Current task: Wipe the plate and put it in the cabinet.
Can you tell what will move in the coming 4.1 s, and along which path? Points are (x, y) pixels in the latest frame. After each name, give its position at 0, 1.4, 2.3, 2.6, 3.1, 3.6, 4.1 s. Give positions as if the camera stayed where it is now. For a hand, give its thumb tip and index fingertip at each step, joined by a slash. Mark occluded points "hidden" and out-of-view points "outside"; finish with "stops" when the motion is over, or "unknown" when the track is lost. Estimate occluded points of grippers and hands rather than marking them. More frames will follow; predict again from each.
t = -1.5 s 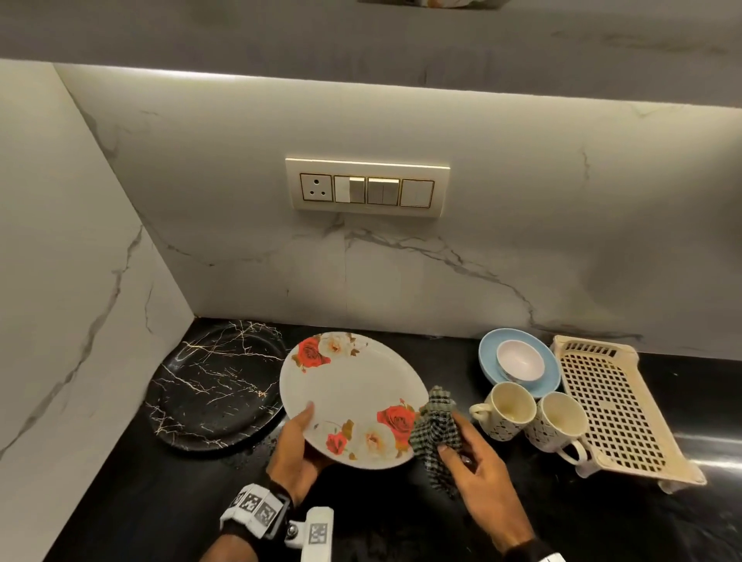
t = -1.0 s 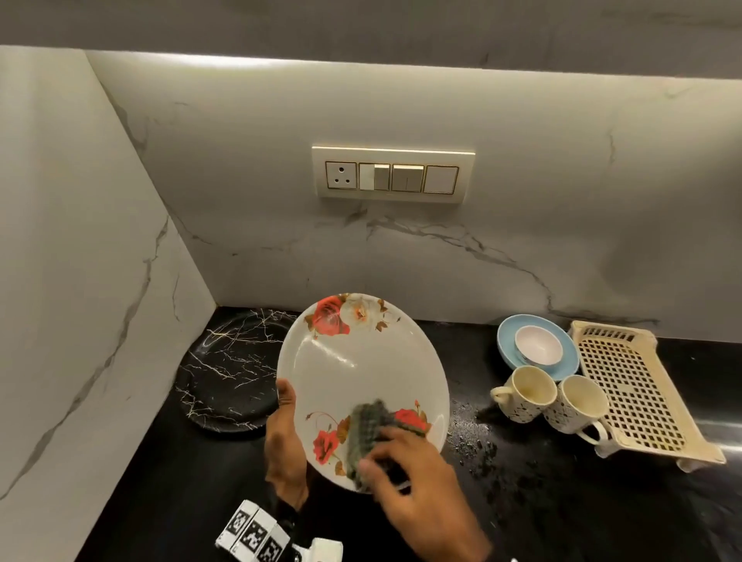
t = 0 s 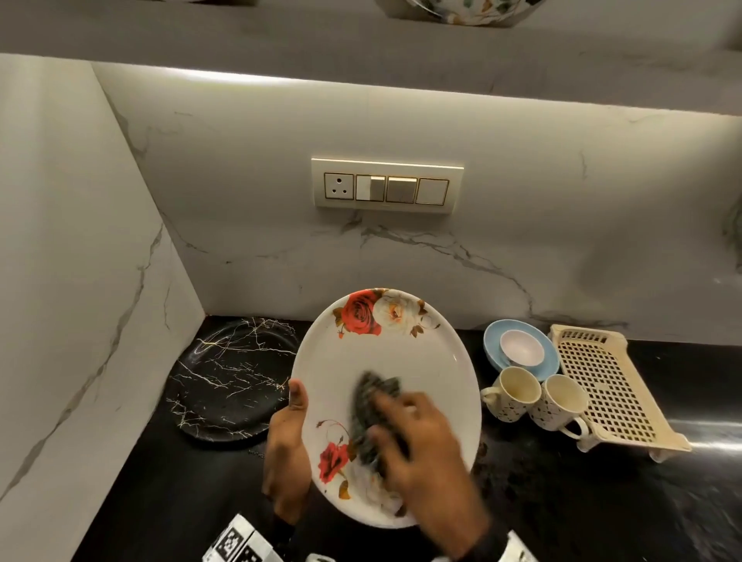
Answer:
white plate with rose pattern: (386, 404) (403, 436) (397, 417) (383, 401) (363, 376) (398, 410) (382, 411)
green checkered cloth: (376, 419) (391, 347) (363, 403) (339, 402) (399, 432) (510, 371) (454, 328)
left hand: (297, 375)/(341, 426) (342, 396)/(354, 435) (340, 384)/(366, 394) (321, 373)/(346, 390) (304, 337)/(335, 351) (281, 387)/(310, 386) (330, 383)/(347, 388)
right hand: (372, 432)/(370, 391) (395, 356)/(393, 332) (356, 399)/(356, 368) (343, 413)/(330, 386) (399, 451)/(394, 427) (507, 378)/(503, 352) (446, 336)/(460, 301)

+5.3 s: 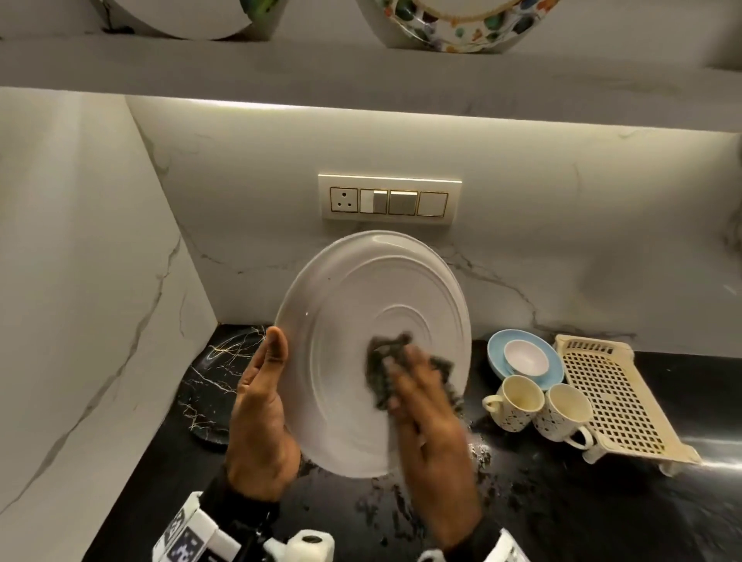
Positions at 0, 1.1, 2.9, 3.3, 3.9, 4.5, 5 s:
white plate with rose pattern: (373, 352) (330, 353) hidden outside outside outside outside
green checkered cloth: (400, 371) (311, 389) hidden hidden hidden hidden hidden
left hand: (272, 329)/(298, 319) (262, 339)/(284, 335) unknown
right hand: (393, 402)/(391, 360) (310, 422)/(293, 383) unknown

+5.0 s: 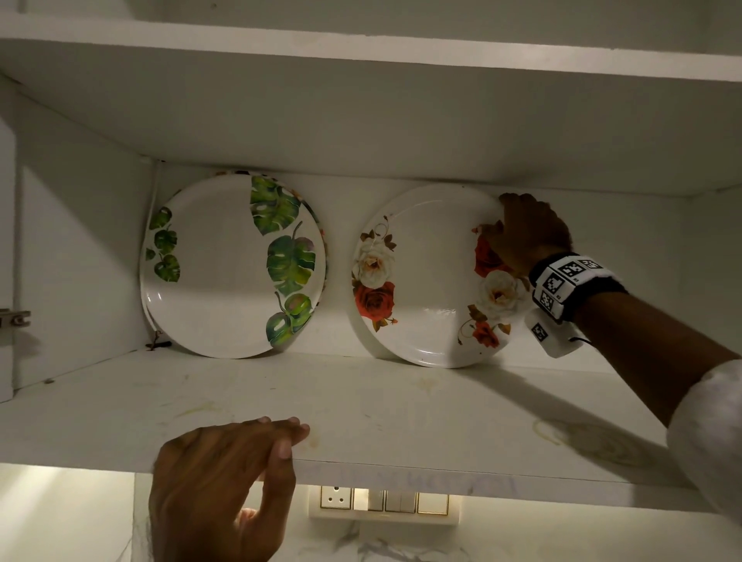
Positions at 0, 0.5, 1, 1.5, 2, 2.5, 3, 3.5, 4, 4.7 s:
white plate with rose pattern: (441, 276) (442, 274) (439, 382) stops
left hand: (285, 439)/(299, 431) (285, 445)/(296, 433) (286, 465)/(303, 438) outside outside outside outside outside outside outside
right hand: (489, 227)/(509, 200) (488, 230)/(515, 196) (527, 253)/(532, 199) outside outside outside outside outside outside outside

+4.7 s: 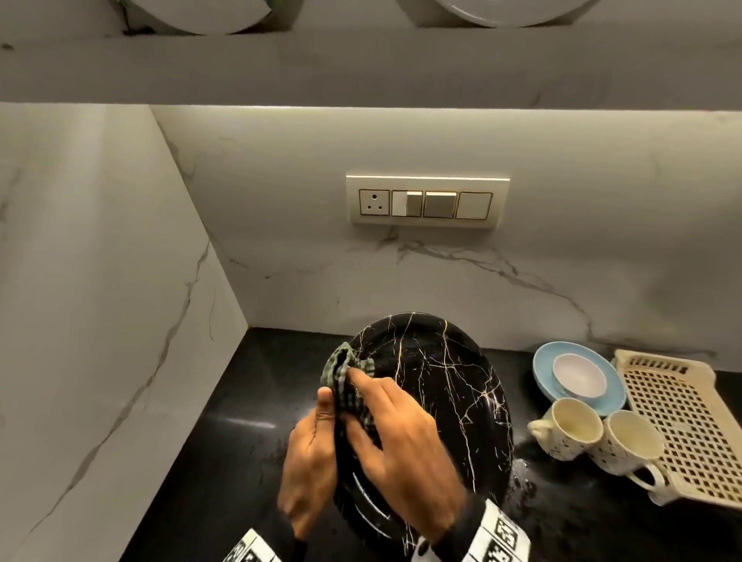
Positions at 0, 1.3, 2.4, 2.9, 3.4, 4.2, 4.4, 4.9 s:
black marble-pattern plate: (423, 431) (359, 370) (427, 396) (400, 383) (394, 393) (389, 365) (387, 352) (368, 350)
green checkered cloth: (347, 378) (324, 451) (554, 369) (484, 321) (444, 316) (420, 351) (352, 427) (351, 454)
left hand: (328, 390)/(364, 406) (271, 337)/(280, 326) (315, 378)/(342, 382) (331, 363)/(362, 354) (319, 370)/(354, 362) (298, 339)/(341, 343) (295, 330)/(331, 334) (273, 327)/(324, 326)
right hand: (347, 419)/(347, 371) (339, 490)/(322, 450) (538, 384)/(523, 354) (488, 331)/(484, 311) (445, 343)/(446, 312) (419, 385)/(416, 353) (360, 460)/(336, 431) (367, 488)/(338, 464)

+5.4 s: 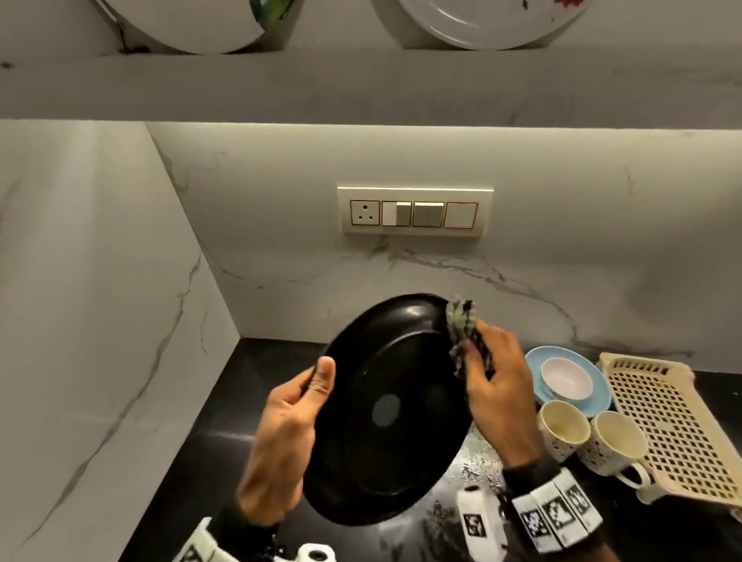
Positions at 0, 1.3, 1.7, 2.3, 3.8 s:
black marble-pattern plate: (391, 409) (323, 443) (295, 308) outside outside
green checkered cloth: (466, 335) (410, 515) stops
left hand: (327, 361)/(362, 366) (201, 396)/(209, 393) unknown
right hand: (466, 345)/(464, 321) (430, 472)/(406, 428) unknown

